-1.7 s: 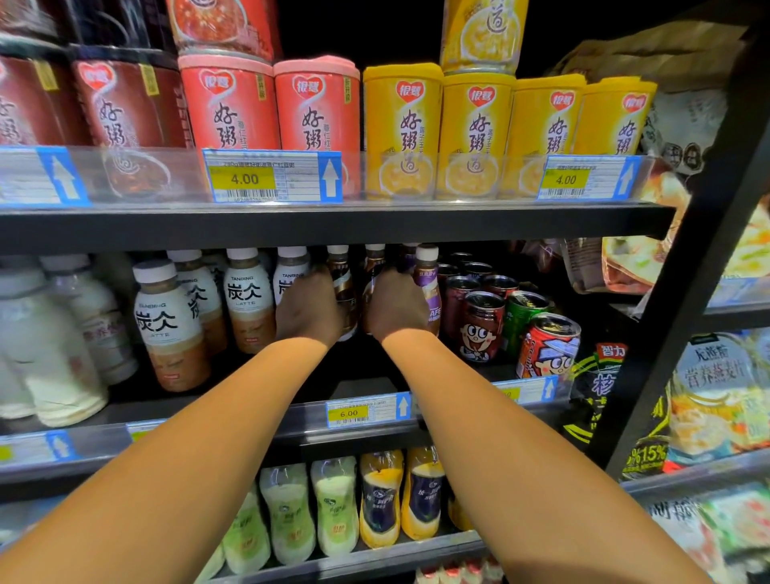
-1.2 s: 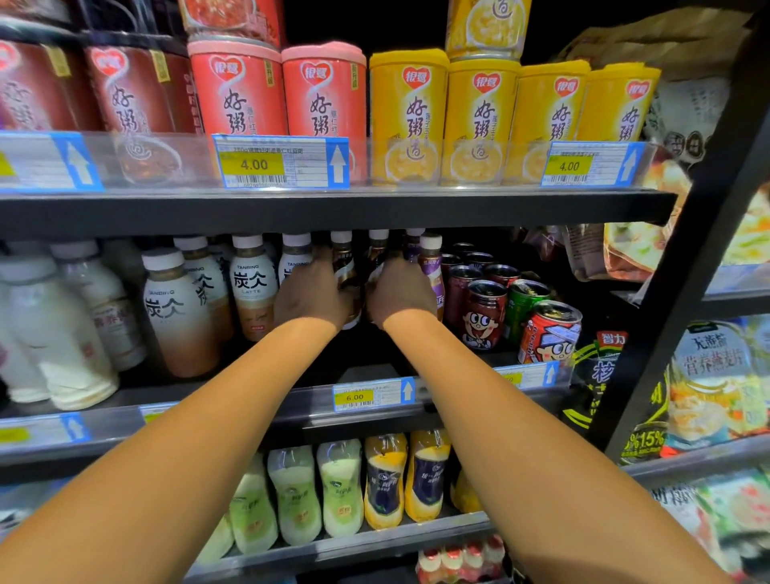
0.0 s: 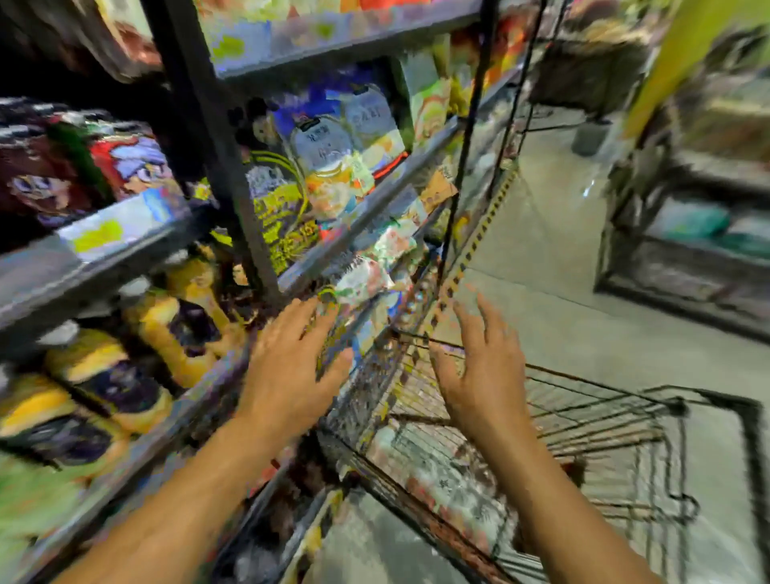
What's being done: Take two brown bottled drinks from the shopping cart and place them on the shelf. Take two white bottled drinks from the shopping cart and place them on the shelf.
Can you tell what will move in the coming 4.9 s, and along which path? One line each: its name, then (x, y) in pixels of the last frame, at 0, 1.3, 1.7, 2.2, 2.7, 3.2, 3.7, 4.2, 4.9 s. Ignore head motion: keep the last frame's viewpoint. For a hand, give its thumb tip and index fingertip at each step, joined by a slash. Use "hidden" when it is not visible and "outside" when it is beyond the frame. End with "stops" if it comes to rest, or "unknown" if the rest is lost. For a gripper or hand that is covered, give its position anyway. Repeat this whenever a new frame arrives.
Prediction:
white latte bottle: hidden (427, 475) (421, 471) (428, 430) (431, 369) (265, 281) outside hidden outside
white latte bottle: hidden (464, 509) (460, 505) (470, 483) (512, 376) (481, 264) outside outside outside
left hand: (348, 346)/(333, 311) (427, 480)/(416, 471) (431, 481)/(417, 461) (435, 440)/(424, 420) (443, 388)/(424, 353) (312, 305)/(247, 241) outside unknown
right hand: (434, 345)/(458, 307) (455, 513)/(458, 521) (452, 504)/(465, 506) (453, 486)/(476, 478) (495, 388)/(524, 361) (440, 299)/(487, 222) outside outside outside

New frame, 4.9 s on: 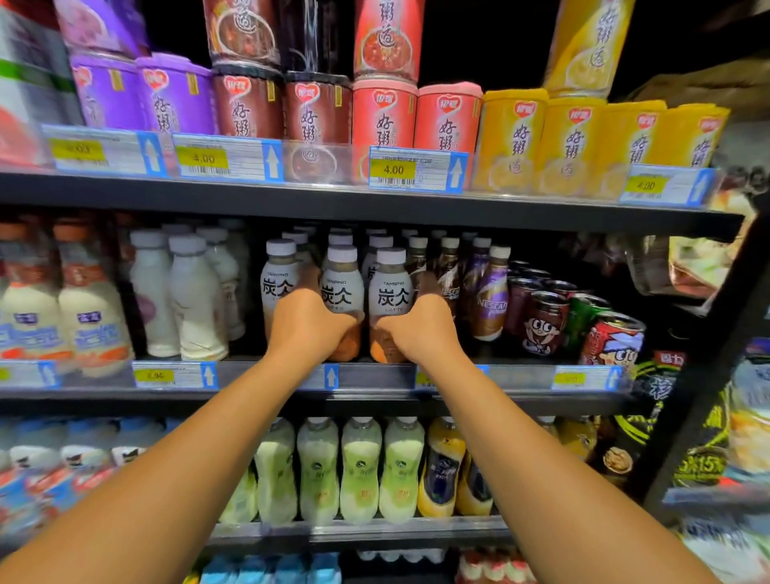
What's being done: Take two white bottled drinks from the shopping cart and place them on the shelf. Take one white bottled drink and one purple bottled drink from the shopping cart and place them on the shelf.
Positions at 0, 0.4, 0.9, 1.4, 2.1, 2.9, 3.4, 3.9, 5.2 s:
left hand: (362, 313)/(334, 322) (346, 314)/(315, 323) (326, 307)/(312, 308) (337, 302)/(316, 282) (365, 296)/(340, 301) outside outside outside outside
right hand: (379, 321)/(400, 315) (384, 323)/(402, 313) (392, 319)/(402, 286) (387, 319)/(400, 280) (395, 302)/(423, 304) outside outside outside outside

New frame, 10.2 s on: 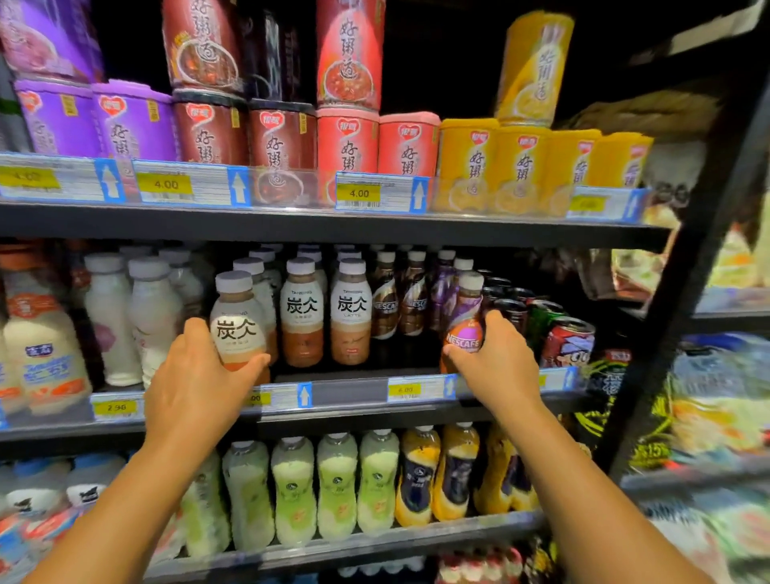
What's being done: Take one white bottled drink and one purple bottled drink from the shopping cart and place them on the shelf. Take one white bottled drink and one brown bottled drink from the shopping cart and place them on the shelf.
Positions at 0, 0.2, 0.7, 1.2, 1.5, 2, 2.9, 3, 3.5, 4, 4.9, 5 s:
purple Nescafe bottle: (464, 323) (477, 322) (479, 317) stops
left hand: (266, 353)/(212, 351) (267, 354)/(212, 352) (268, 353)/(212, 354) (270, 354)/(215, 353) (266, 339)/(219, 303) (506, 442)/(497, 380) outside outside outside outside outside outside
right hand: (445, 344)/(477, 333) (464, 339)/(494, 331) (480, 338)/(492, 336) (478, 337)/(492, 335) (477, 329)/(502, 310) (567, 433)/(596, 383) outside outside outside outside outside outside

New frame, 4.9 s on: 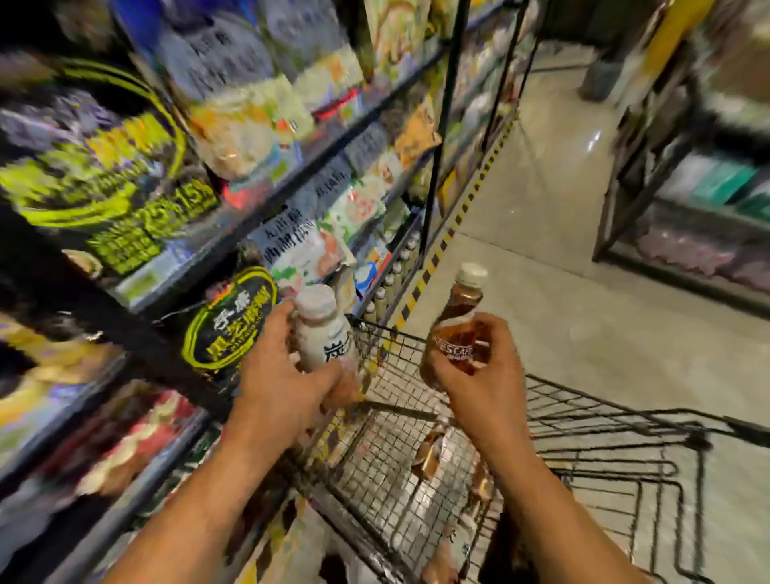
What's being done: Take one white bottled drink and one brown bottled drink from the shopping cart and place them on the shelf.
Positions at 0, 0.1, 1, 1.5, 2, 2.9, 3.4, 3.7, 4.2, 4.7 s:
white latte bottle: (326, 344) (282, 330) hidden hidden hidden hidden hidden hidden hidden hidden
brown Nescafe bottle: (456, 328) (442, 294) hidden hidden hidden hidden hidden hidden hidden hidden
left hand: (353, 364)/(316, 310) (312, 348)/(261, 287) unknown
right hand: (432, 355)/(463, 319) (415, 332)/(449, 286) unknown

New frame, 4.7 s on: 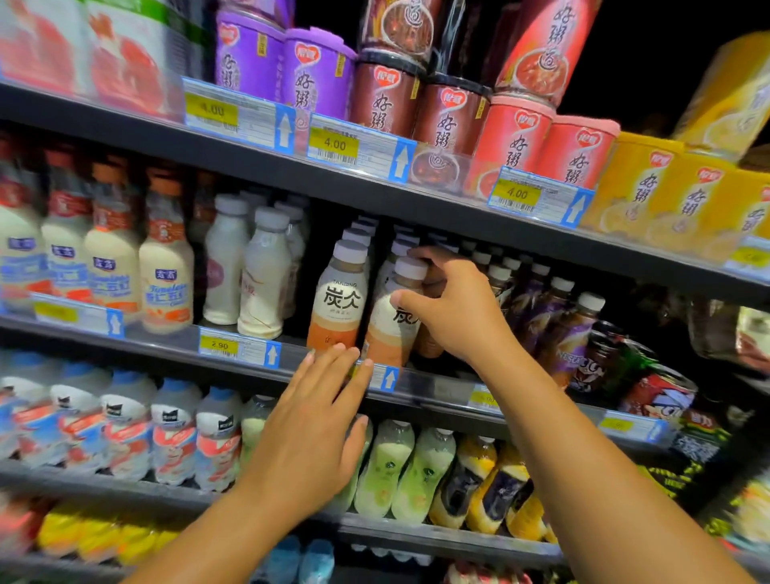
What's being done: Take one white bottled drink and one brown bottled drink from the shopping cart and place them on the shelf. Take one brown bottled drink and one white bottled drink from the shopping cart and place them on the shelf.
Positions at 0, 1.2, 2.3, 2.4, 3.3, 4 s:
left hand: (361, 419)/(365, 365) (533, 530)/(533, 483) outside outside outside outside
right hand: (392, 294)/(407, 253) (612, 471)/(629, 442) outside outside outside outside

